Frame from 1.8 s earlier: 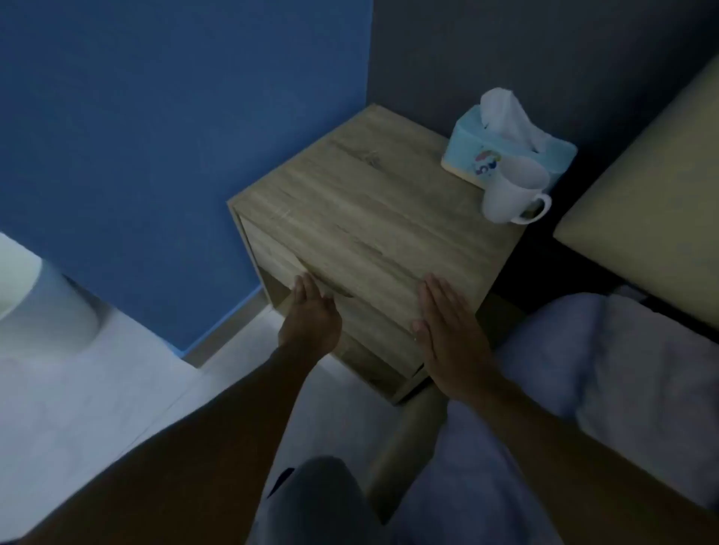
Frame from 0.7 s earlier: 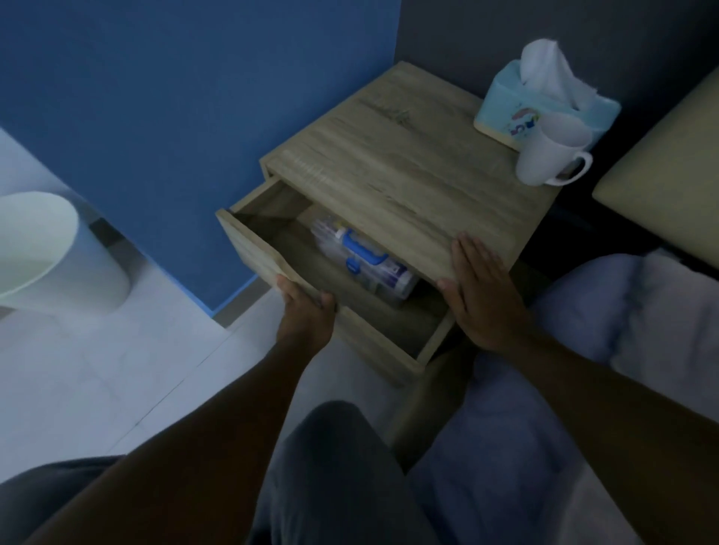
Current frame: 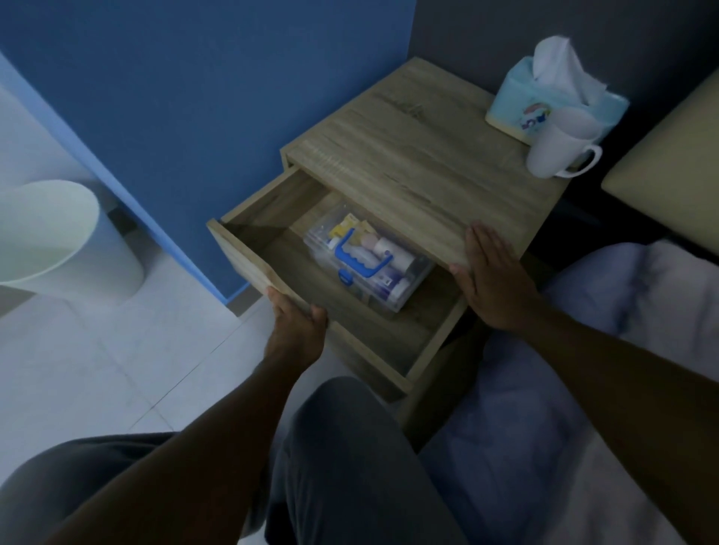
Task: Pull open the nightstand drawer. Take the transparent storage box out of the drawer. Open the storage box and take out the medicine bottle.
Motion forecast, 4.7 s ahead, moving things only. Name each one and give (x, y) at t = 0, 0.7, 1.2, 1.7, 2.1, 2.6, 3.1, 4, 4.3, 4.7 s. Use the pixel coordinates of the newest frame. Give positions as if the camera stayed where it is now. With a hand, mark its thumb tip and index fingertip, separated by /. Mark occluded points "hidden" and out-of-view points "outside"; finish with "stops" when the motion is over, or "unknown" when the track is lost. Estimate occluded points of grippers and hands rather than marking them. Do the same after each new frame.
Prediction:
wooden nightstand drawer: (331, 285) (346, 294) stops
transparent storage box with blue handle: (368, 257) (368, 257) (371, 260) (360, 265) (346, 232) (366, 129) (368, 134) (357, 122) stops
left hand: (323, 301)/(274, 277) (334, 271)/(310, 214) (341, 225)/(326, 213) (329, 228)/(320, 234) (301, 178)/(283, 176) (312, 48)/(302, 44) (321, 78)/(316, 73) (332, 125)/(321, 133) (341, 133)/(334, 145) (331, 133)/(334, 139)
right hand: (456, 269)/(472, 233) (406, 290)/(401, 258) (397, 268)/(418, 269) (390, 279)/(404, 274) (391, 245)/(392, 255) (427, 116)/(432, 142) (421, 121)/(420, 138) (387, 131)/(410, 97) (385, 133)/(408, 99) (377, 139)/(408, 101)

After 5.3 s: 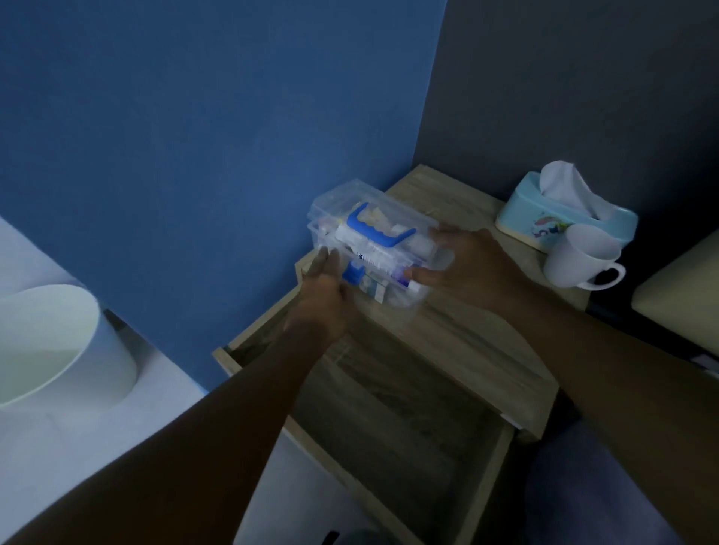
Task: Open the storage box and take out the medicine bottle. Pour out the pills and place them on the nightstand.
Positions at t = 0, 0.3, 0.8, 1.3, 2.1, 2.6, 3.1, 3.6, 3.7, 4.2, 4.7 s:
small clear pill bottle: hidden (381, 226) (381, 226) (381, 226) (377, 222) (417, 232) (488, 254) (501, 267) (500, 265) (494, 280) (485, 299)
round pink bottle cap: (382, 227) (382, 227) (382, 227) (382, 227) (380, 220) (417, 230) (482, 247) (498, 259) (503, 255) (498, 271) (523, 258)
left hand: (343, 284)/(333, 247) (344, 278)/(338, 226) (341, 286)/(341, 226) (338, 284)/(342, 227) (339, 281)/(342, 229) (373, 240)/(378, 214) (471, 241)/(497, 256) (492, 246)/(504, 269) (496, 252)/(509, 271) (487, 272)/(503, 285) (480, 291)/(487, 301)
right hand: (404, 272)/(430, 228) (447, 199)/(445, 191) (483, 177)/(494, 152) (414, 201)/(404, 199) (373, 223)/(373, 214) (409, 250)/(412, 213) (478, 274)/(480, 233) (494, 283)/(490, 232) (497, 265)/(495, 251) (498, 280)/(488, 263) (531, 264)/(516, 234)

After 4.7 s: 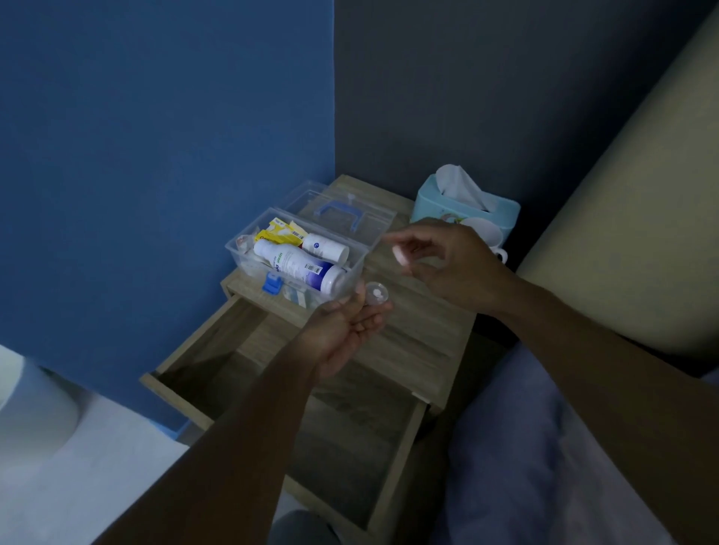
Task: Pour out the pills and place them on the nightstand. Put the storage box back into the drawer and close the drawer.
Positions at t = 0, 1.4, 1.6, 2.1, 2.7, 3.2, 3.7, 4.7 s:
small clear pill bottle: (376, 294) (397, 328) stops
round pink bottle cap: (400, 256) (426, 336) stops
white mug: (483, 234) (483, 234) (483, 234) (483, 234) (471, 245) (445, 249) (429, 278) (421, 283)
left hand: (369, 288)/(382, 296) (387, 321)/(388, 322) (379, 323)/(379, 314) (368, 339)/(369, 307) (373, 341)/(373, 307) (371, 341)/(372, 307) (371, 343)/(371, 306) (318, 353)/(327, 329)
right hand: (402, 261)/(387, 237) (419, 348)/(422, 327) (418, 349)/(421, 328) (466, 275)/(490, 244) (485, 251)/(484, 258) (470, 261)/(463, 268) (457, 291)/(452, 290) (467, 280)/(465, 270)

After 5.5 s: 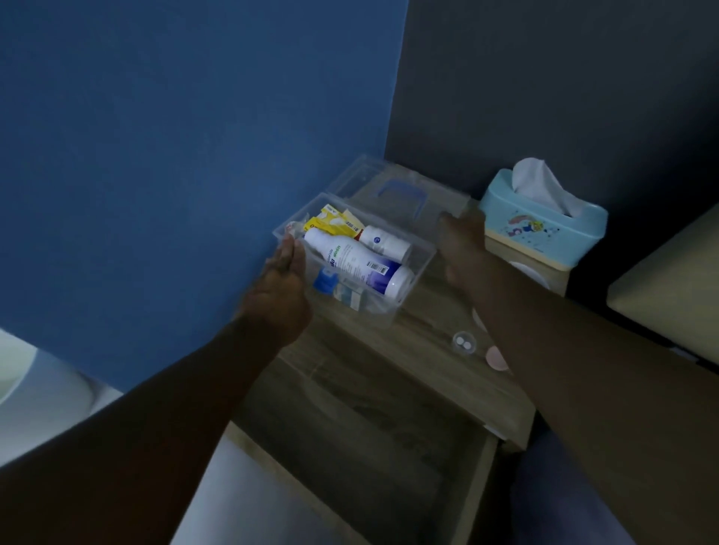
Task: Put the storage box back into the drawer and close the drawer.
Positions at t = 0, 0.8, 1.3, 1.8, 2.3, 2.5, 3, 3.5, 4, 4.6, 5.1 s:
transparent storage box with blue handle: (357, 254) (352, 249) (352, 250) (352, 252) (355, 252) (357, 251) (359, 250) (365, 250) (362, 254) (343, 378) (323, 471)
left hand: (303, 296)/(294, 233) (308, 309)/(297, 259) (321, 309)/(318, 290) (326, 277)/(314, 270) (321, 272)/(319, 269) (327, 281)/(322, 272) (303, 268)/(295, 254) (318, 215)/(295, 192) (314, 221)/(290, 204) (280, 304)/(257, 271) (280, 379)/(268, 338)
right hand: (447, 216)/(467, 213) (414, 299)/(405, 253) (385, 284)/(384, 262) (383, 283)/(384, 262) (383, 282)/(384, 261) (385, 283)/(384, 260) (387, 284)/(384, 260) (392, 277)/(416, 242) (380, 282)/(417, 245) (380, 387)/(413, 333) (354, 473)/(387, 418)

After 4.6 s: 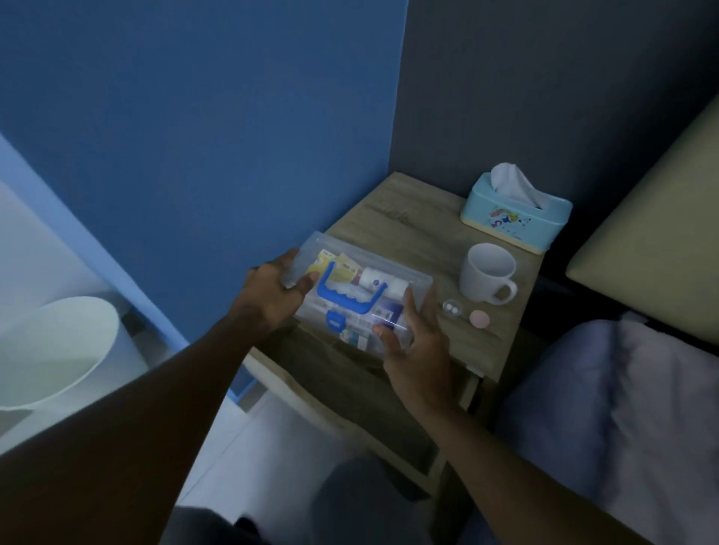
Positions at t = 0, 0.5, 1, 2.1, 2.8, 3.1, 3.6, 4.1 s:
wooden nightstand drawer: (354, 388) (354, 388) (354, 388) (354, 388) (342, 374) (350, 357) (364, 338) (371, 335)
transparent storage box with blue handle: (357, 296) (346, 353) (357, 346) (359, 380) (359, 380) (359, 380) (359, 380) hidden
left hand: (314, 270)/(295, 251) (313, 326)/(303, 302) (324, 341)/(323, 329) (317, 402)/(298, 401) (340, 389)/(294, 373) (348, 374)/(312, 367) (378, 340)/(339, 325) (387, 327)/(350, 314)
right hand: (383, 321)/(405, 287) (367, 381)/(390, 349) (372, 388)/(392, 362) (460, 382)/(469, 342) (457, 370)/(468, 345) stops

